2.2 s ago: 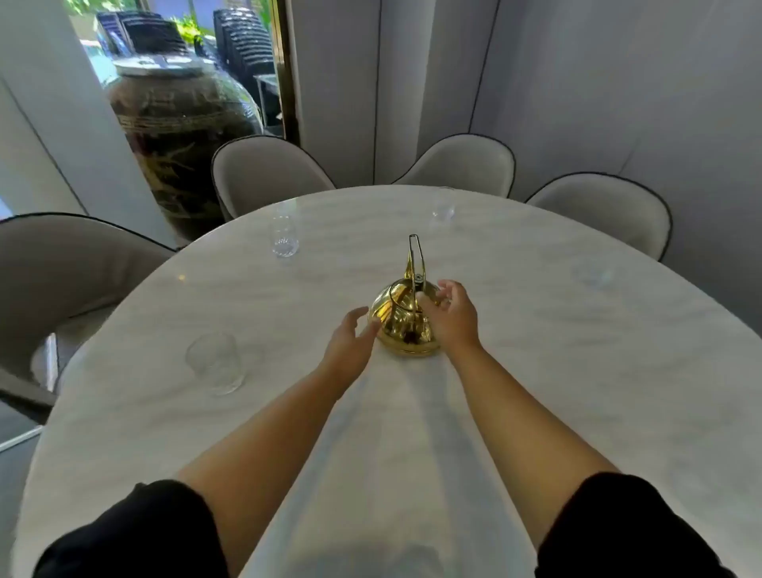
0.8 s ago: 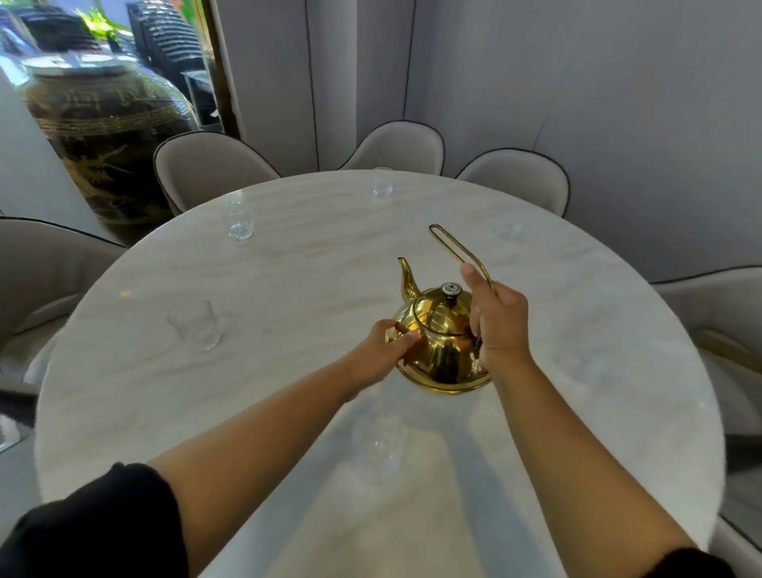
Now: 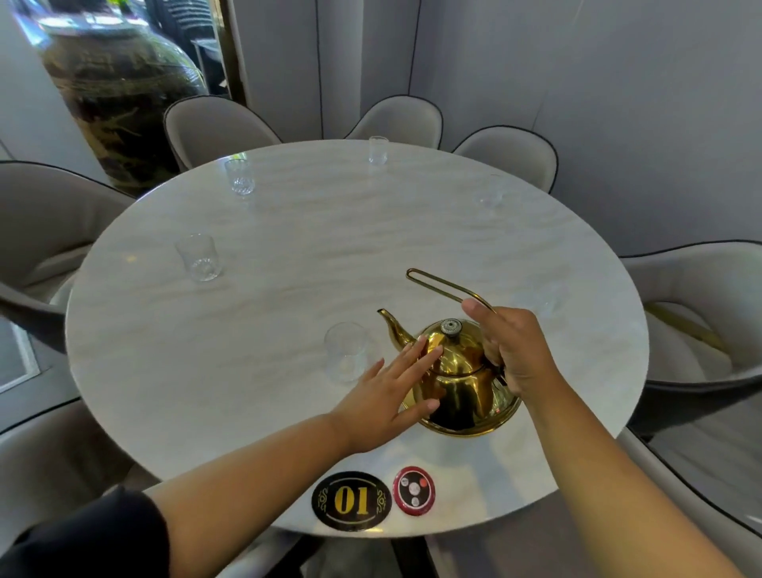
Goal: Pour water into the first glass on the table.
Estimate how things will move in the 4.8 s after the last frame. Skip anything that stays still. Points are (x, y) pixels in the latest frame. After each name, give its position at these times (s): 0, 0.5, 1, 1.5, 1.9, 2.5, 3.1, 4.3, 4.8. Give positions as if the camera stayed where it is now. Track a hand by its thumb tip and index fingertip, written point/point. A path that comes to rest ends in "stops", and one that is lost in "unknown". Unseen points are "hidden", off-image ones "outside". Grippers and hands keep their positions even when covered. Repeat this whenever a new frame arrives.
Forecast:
golden kettle: (460, 379) (445, 391) (438, 391) (439, 384) (442, 379) (443, 376) (444, 375) (454, 379) (506, 413)
left hand: (439, 400)/(442, 345) (422, 422)/(424, 364) (414, 420)/(416, 360) (413, 409)/(414, 354) (414, 405)/(415, 350) (415, 402)/(416, 347) (416, 400)/(415, 346) (439, 406)/(437, 353) (479, 422)/(490, 372)
right hand: (464, 303)/(501, 338) (427, 314)/(466, 343) (410, 305)/(447, 332) (402, 299)/(441, 323) (398, 294)/(438, 319) (395, 292)/(435, 317) (396, 292)/(436, 316) (468, 320)/(496, 356) (535, 343)/(567, 402)

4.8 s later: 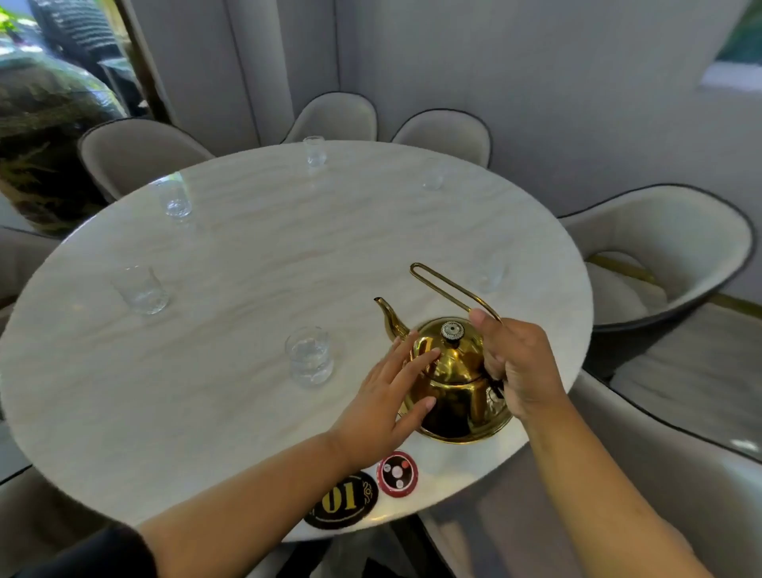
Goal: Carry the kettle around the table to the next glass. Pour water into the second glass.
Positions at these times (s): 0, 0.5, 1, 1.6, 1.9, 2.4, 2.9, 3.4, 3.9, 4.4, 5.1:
golden kettle: (456, 380) outside outside hidden outside outside outside outside (723, 218) (626, 201) (581, 200)
left hand: (437, 395)/(440, 347) outside/(507, 560) outside unknown
right hand: (471, 311)/(506, 358) (588, 577)/outside unknown

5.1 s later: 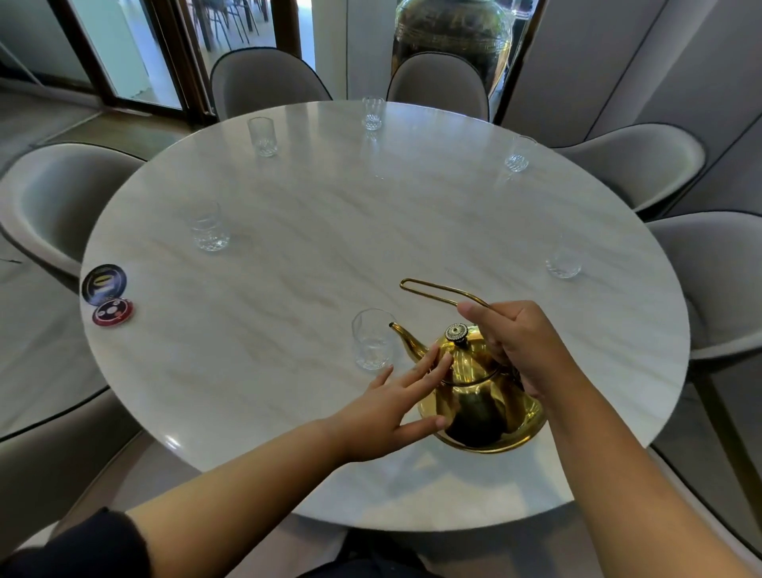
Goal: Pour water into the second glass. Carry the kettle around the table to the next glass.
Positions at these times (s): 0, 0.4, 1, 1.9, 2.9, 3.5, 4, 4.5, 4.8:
golden kettle: (475, 390) (476, 388) (479, 389) (480, 385) (483, 383) (478, 401) (526, 513) outside outside
left hand: (446, 418)/(452, 354) (447, 417)/(448, 353) (447, 415)/(447, 351) (446, 410)/(445, 348) (451, 408)/(449, 346) (458, 419)/(460, 360) (507, 515)/(506, 444) outside outside
right hand: (459, 301)/(496, 340) (443, 296)/(480, 329) (436, 295)/(473, 325) (429, 293)/(467, 321) (439, 290)/(476, 321) (490, 321)/(528, 369) (564, 433)/(595, 521) outside unknown

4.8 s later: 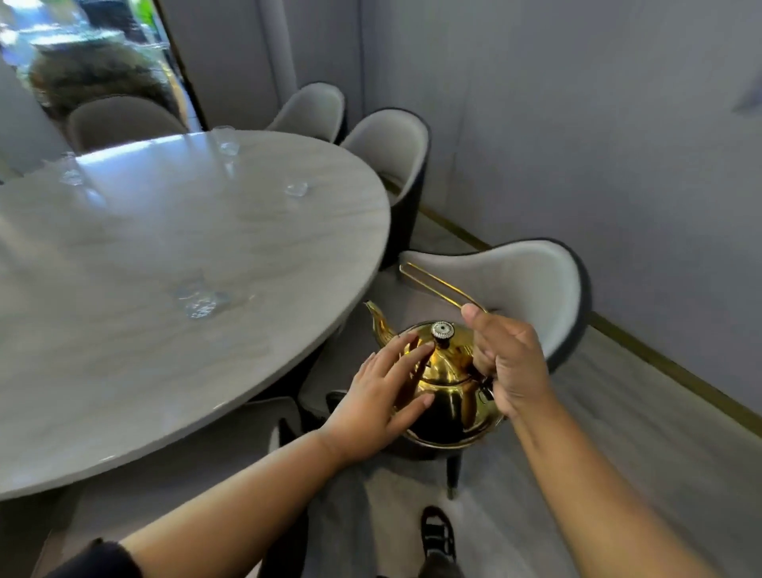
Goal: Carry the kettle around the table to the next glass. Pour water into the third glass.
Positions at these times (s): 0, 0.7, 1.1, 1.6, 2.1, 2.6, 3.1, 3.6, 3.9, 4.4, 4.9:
golden kettle: (443, 384) (746, 393) (754, 299) (670, 190) (595, 139) (503, 120) (427, 105) (371, 111) (347, 113) (332, 114) (330, 114)
left hand: (437, 395)/(435, 340) (720, 407)/(724, 353) (731, 313)/(726, 274) (657, 206)/(650, 182) (583, 158)/(573, 139) (498, 135)/(484, 120) (425, 122)/(410, 106) (373, 128)/(354, 113) (353, 131)/(331, 116) (339, 131)/(315, 119) (336, 133)/(314, 122)
right hand: (465, 307)/(497, 346) outside outside (684, 150)/(707, 168) (598, 104)/(612, 116) (497, 92)/(511, 98) (417, 78)/(426, 86) (353, 87)/(367, 90) (326, 89)/(342, 90) (306, 96)/(318, 96) (301, 97)/(313, 99)

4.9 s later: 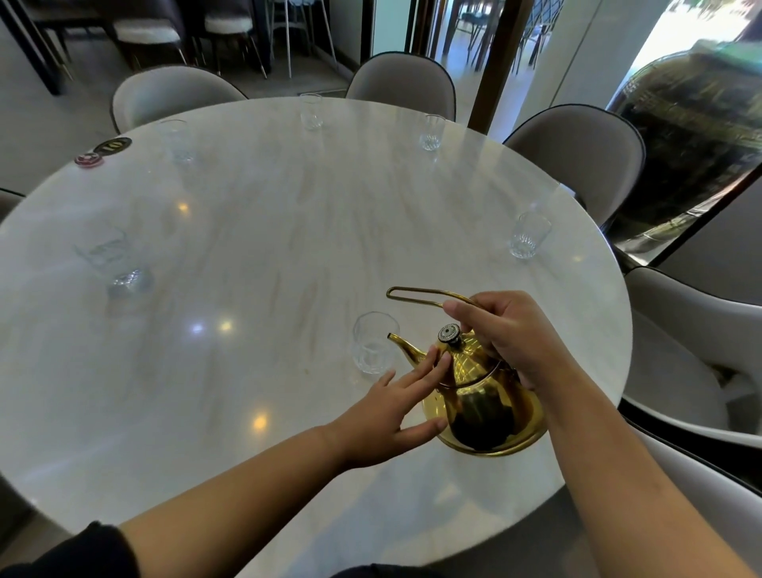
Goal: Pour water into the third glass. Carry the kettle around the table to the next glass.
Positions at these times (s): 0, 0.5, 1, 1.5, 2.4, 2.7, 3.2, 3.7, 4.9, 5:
golden kettle: (476, 392) (476, 391) (477, 389) (478, 389) (479, 384) (477, 390) (463, 412) (539, 526) outside outside
left hand: (448, 418)/(451, 352) (447, 416)/(450, 350) (449, 415)/(450, 346) (447, 410)/(450, 348) (444, 403)/(450, 342) (448, 415)/(453, 348) (441, 440)/(457, 373) (519, 516)/(543, 465) outside outside
right hand: (446, 299)/(465, 331) (438, 296)/(464, 329) (432, 293)/(457, 327) (430, 293)/(454, 324) (427, 288)/(450, 319) (440, 294)/(463, 328) (489, 334)/(513, 377) (644, 483)/(642, 526) unknown

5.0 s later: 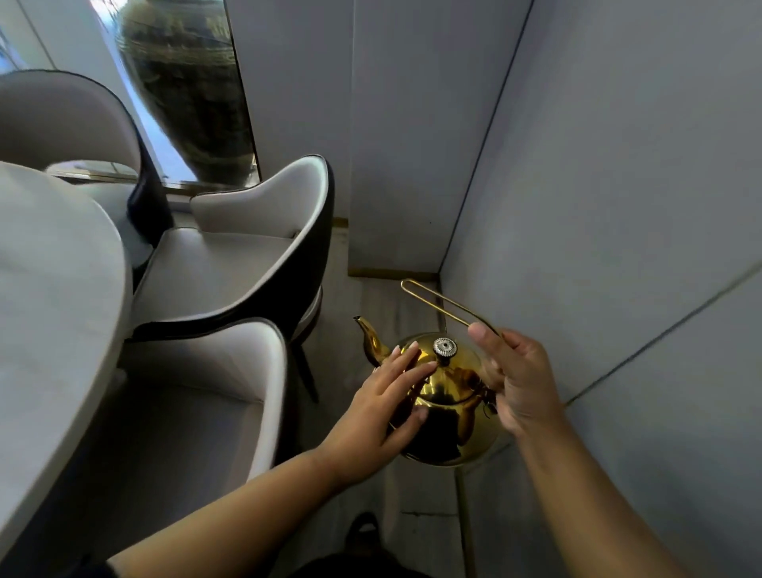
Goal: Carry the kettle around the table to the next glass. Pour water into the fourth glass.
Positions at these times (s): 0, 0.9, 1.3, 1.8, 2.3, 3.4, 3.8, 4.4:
golden kettle: (443, 398) (432, 149) (382, 109) (324, 80) (255, 76) (113, 85) (51, 96) outside
left hand: (427, 412)/(434, 361) (426, 164)/(420, 145) (379, 124)/(371, 109) (325, 95)/(309, 80) (261, 93)/(239, 78) (126, 100)/(96, 96) (69, 114)/(26, 107) outside
right hand: (465, 329)/(497, 367) (435, 111)/(452, 122) (380, 75)/(395, 84) (311, 54)/(326, 53) (237, 48)/(250, 50) (75, 67)/(94, 53) outside/(15, 66) outside

